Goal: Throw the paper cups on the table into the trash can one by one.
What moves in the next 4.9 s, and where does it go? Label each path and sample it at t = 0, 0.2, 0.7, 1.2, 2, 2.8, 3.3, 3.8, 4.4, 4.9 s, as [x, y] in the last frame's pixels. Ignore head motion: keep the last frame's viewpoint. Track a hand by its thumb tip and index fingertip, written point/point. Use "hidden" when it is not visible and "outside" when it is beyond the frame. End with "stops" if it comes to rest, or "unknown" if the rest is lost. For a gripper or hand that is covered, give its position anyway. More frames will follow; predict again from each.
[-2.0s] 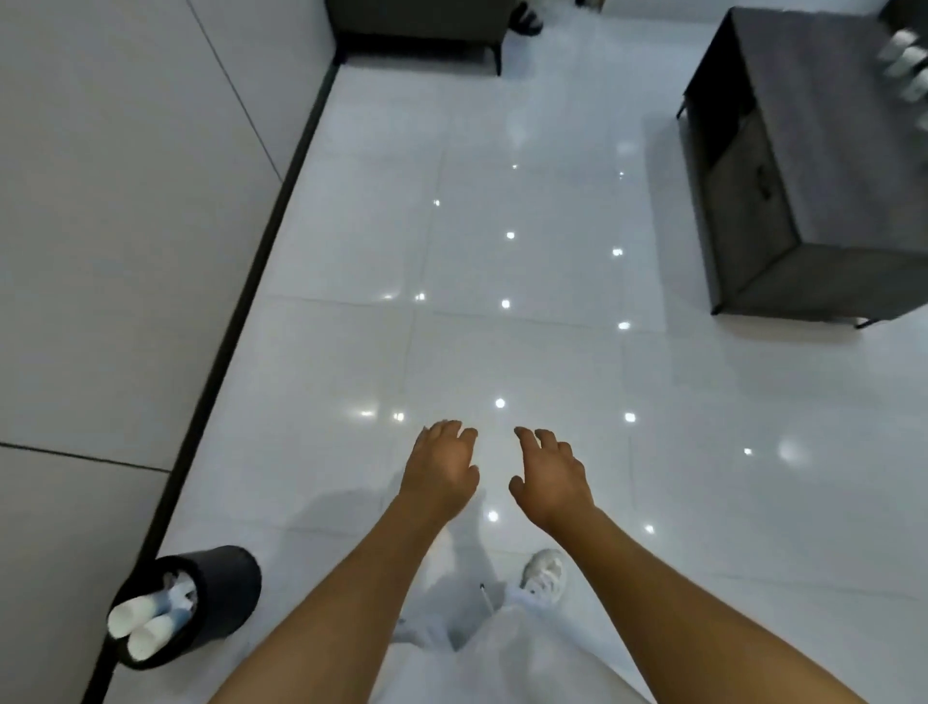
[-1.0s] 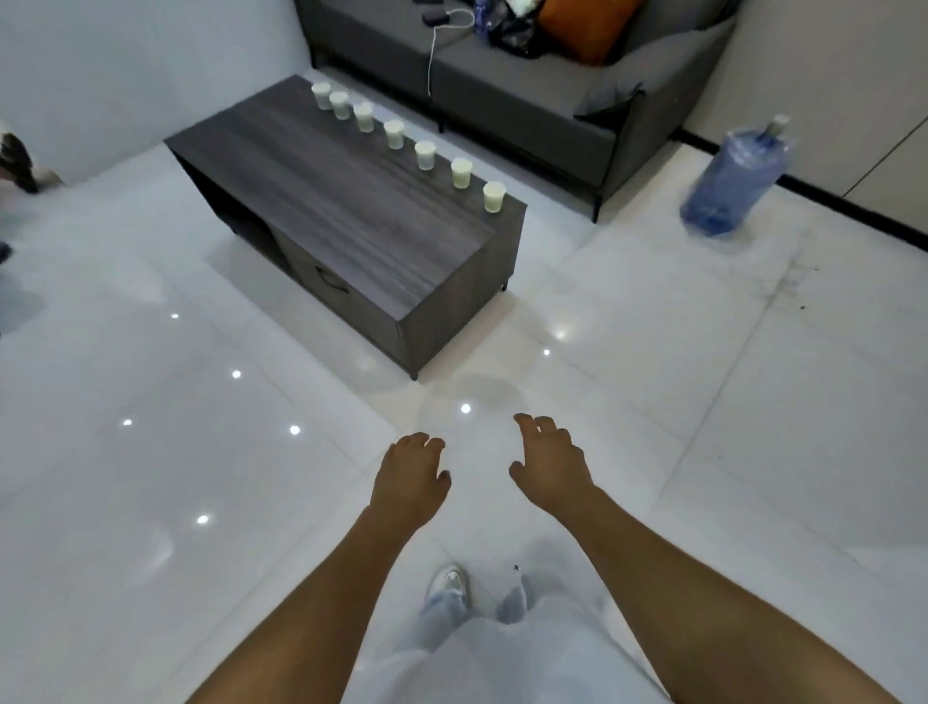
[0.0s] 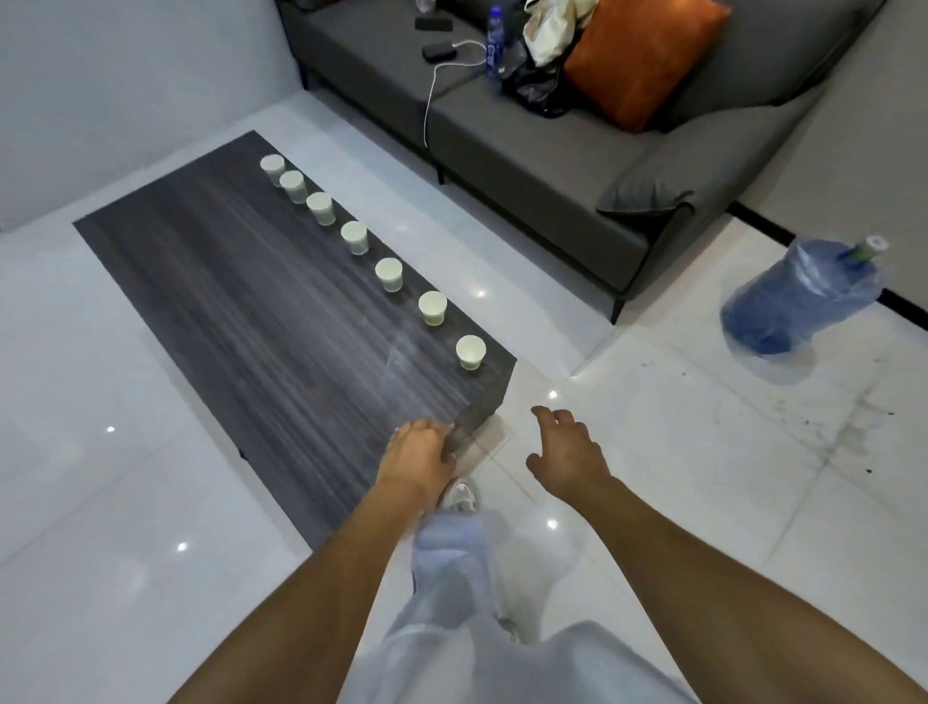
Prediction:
white paper cup: [470, 351] [470, 351] [470, 351] [470, 351] [471, 350] [492, 384] [521, 620] outside outside hidden
white paper cup: [432, 308] [432, 308] [432, 308] [432, 308] [442, 316] [465, 331] [470, 547] outside outside hidden
left hand: [449, 452]/[446, 430] [445, 364]/[437, 349] [418, 299]/[407, 292] [458, 311]/[441, 317] [484, 350]/[463, 341] [502, 376]/[466, 383] [534, 607]/[493, 642] outside outside unknown
right hand: [534, 453]/[536, 407] [515, 367]/[517, 333] [471, 268]/[460, 244] [457, 261]/[432, 252] [453, 323]/[424, 314] [483, 329]/[445, 336] [489, 531]/[444, 575] outside outside unknown

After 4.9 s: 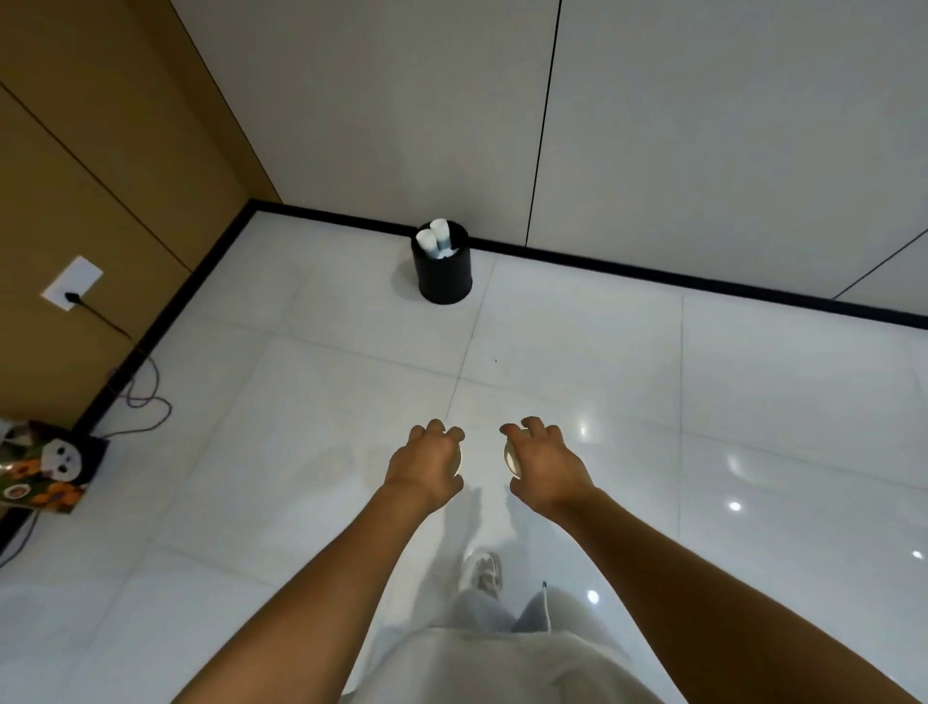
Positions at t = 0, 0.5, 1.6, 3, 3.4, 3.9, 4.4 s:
white paper cup: [454, 457] [458, 257] [402, 150] [432, 238] stops
white paper cup: [513, 457] [504, 256] [438, 138] [437, 230] [437, 222] stops
left hand: [454, 471]/[457, 431] [463, 264]/[459, 241] [409, 148]/[399, 141] [438, 236]/[426, 229] [426, 208]/[417, 197] [421, 132]/[424, 123] [434, 144]/[448, 143]
right hand: [520, 475]/[506, 425] [508, 271]/[497, 239] [436, 144]/[435, 129] [438, 237]/[431, 220] [439, 202]/[435, 188] [452, 140]/[456, 127] [466, 173]/[489, 164]

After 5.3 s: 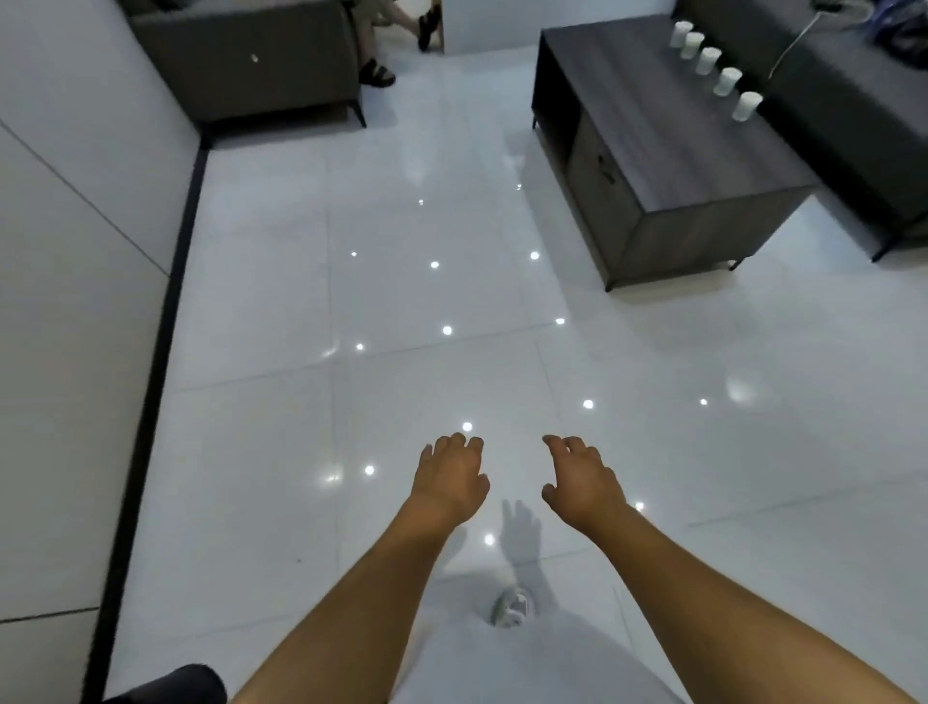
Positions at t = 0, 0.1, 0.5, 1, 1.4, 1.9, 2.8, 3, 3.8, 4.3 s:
left hand: [482, 468]/[476, 438] [528, 450]/[521, 422] [655, 352]/[650, 335] [795, 259]/[791, 250] [918, 205]/[907, 200] outside outside outside/[919, 42] [830, 18]/[809, 27] [790, 46]/[772, 58]
right hand: [551, 481]/[549, 432] [596, 473]/[596, 427] [719, 389]/[734, 360] [842, 305]/[861, 288] outside outside outside outside outside/[822, 0] [776, 17]/[756, 21]

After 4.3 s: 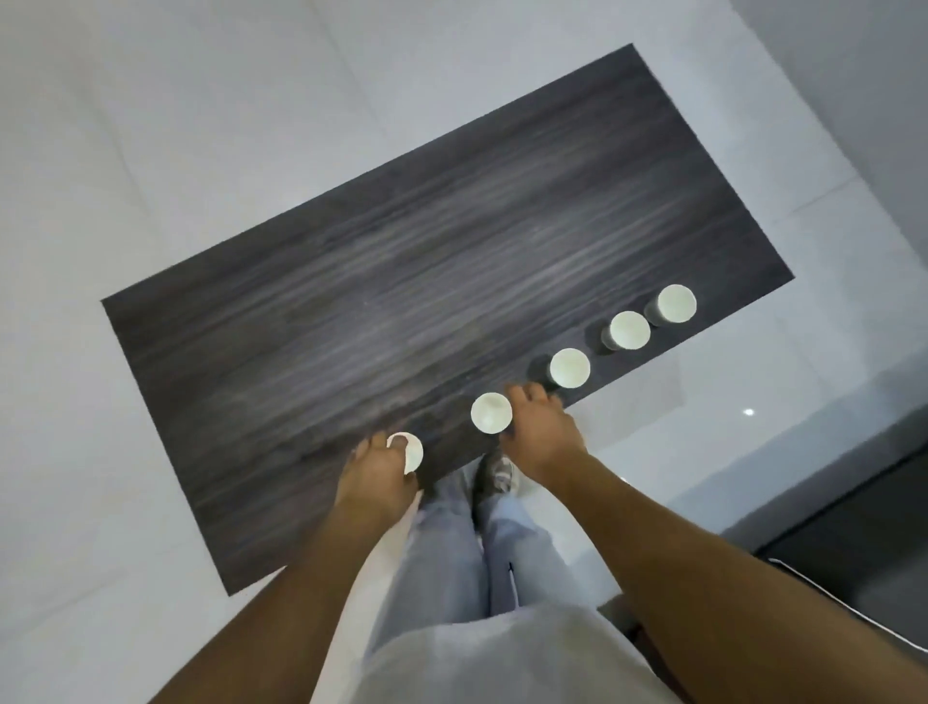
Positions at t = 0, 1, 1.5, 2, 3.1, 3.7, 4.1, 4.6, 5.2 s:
white paper cup: [407, 451] [385, 461] [305, 558] outside outside outside outside outside outside
white paper cup: [492, 414] [456, 423] [360, 498] [60, 687] outside outside outside outside outside
left hand: [411, 470]/[402, 440] [397, 474]/[389, 436] [320, 570]/[290, 525] outside outside outside outside outside outside
right hand: [508, 430]/[508, 387] [448, 438]/[441, 399] [365, 521]/[329, 477] outside/[9, 682] outside outside outside outside outside

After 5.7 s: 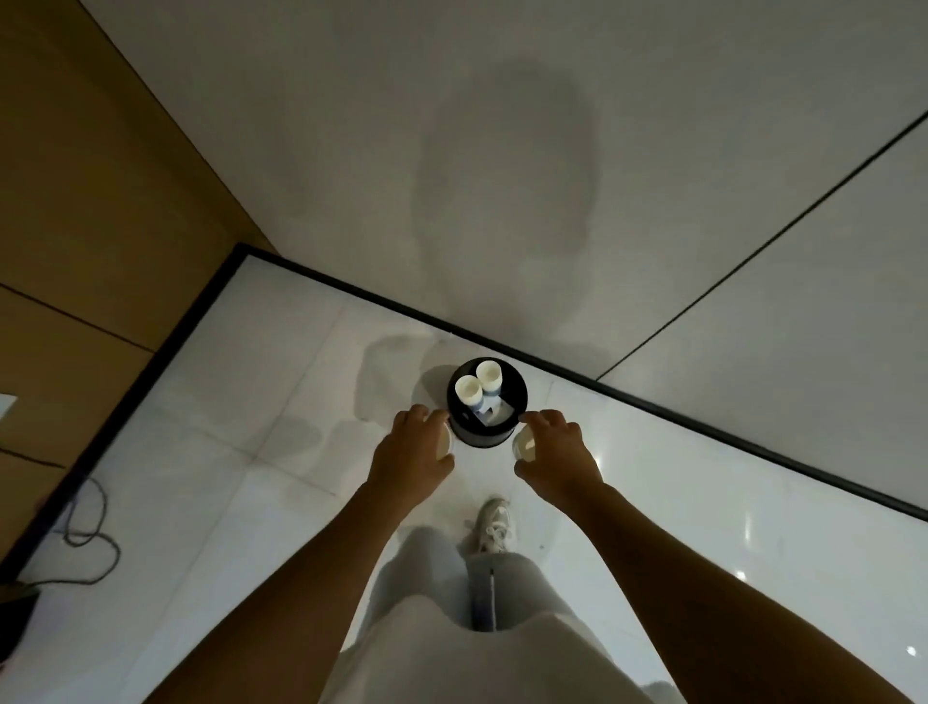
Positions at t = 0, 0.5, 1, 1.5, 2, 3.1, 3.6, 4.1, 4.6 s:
white paper cup: [441, 440] [450, 353] [470, 373] [477, 386] [468, 385] [468, 385] hidden hidden hidden
white paper cup: [525, 444] [491, 365] [489, 364] [487, 378] [488, 372] [488, 372] hidden hidden hidden
left hand: [455, 448]/[444, 406] [459, 356]/[450, 329] [476, 376]/[468, 355] [482, 391]/[475, 373] [477, 380]/[472, 358] [509, 617]/[548, 607] outside outside unknown
right hand: [517, 464]/[523, 415] [485, 372]/[492, 345] [484, 372]/[489, 349] [486, 384]/[483, 361] [493, 380]/[498, 354] [498, 698]/[551, 691] outside outside unknown

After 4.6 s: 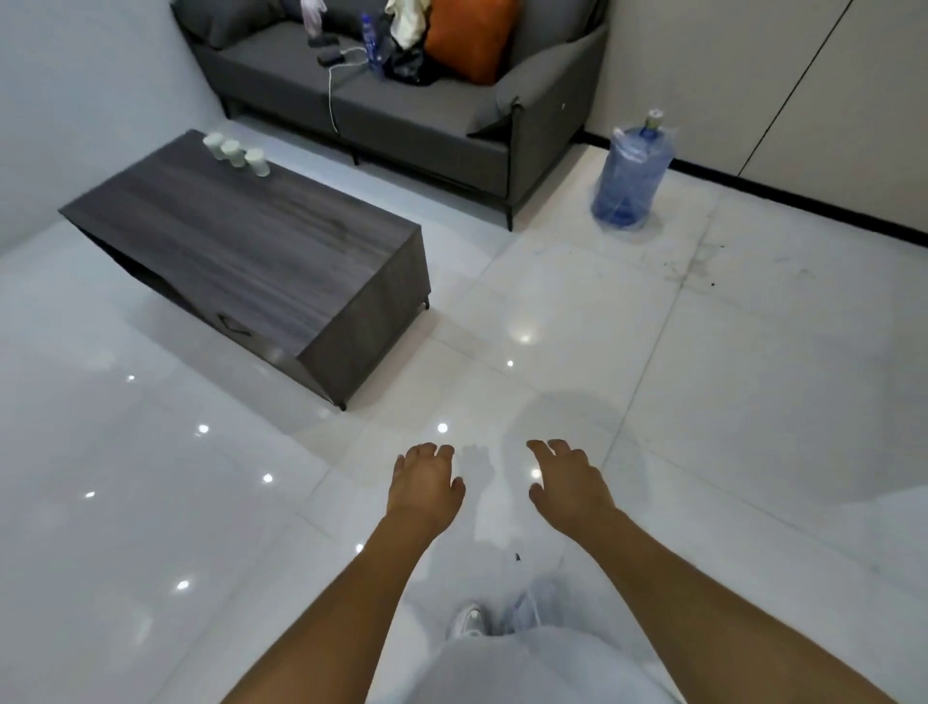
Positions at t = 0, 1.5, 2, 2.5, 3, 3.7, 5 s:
left hand: [458, 472]/[448, 445] [447, 99]/[438, 101] [399, 60]/[387, 65] [324, 53]/[313, 61] [268, 58]/[262, 68] [226, 83]/[219, 96] [264, 138]/[252, 150]
right hand: [537, 479]/[530, 436] [478, 93]/[468, 86] [417, 51]/[402, 47] [341, 37]/[325, 38] [281, 40]/[264, 44] [224, 70]/[211, 79] [246, 128]/[232, 140]

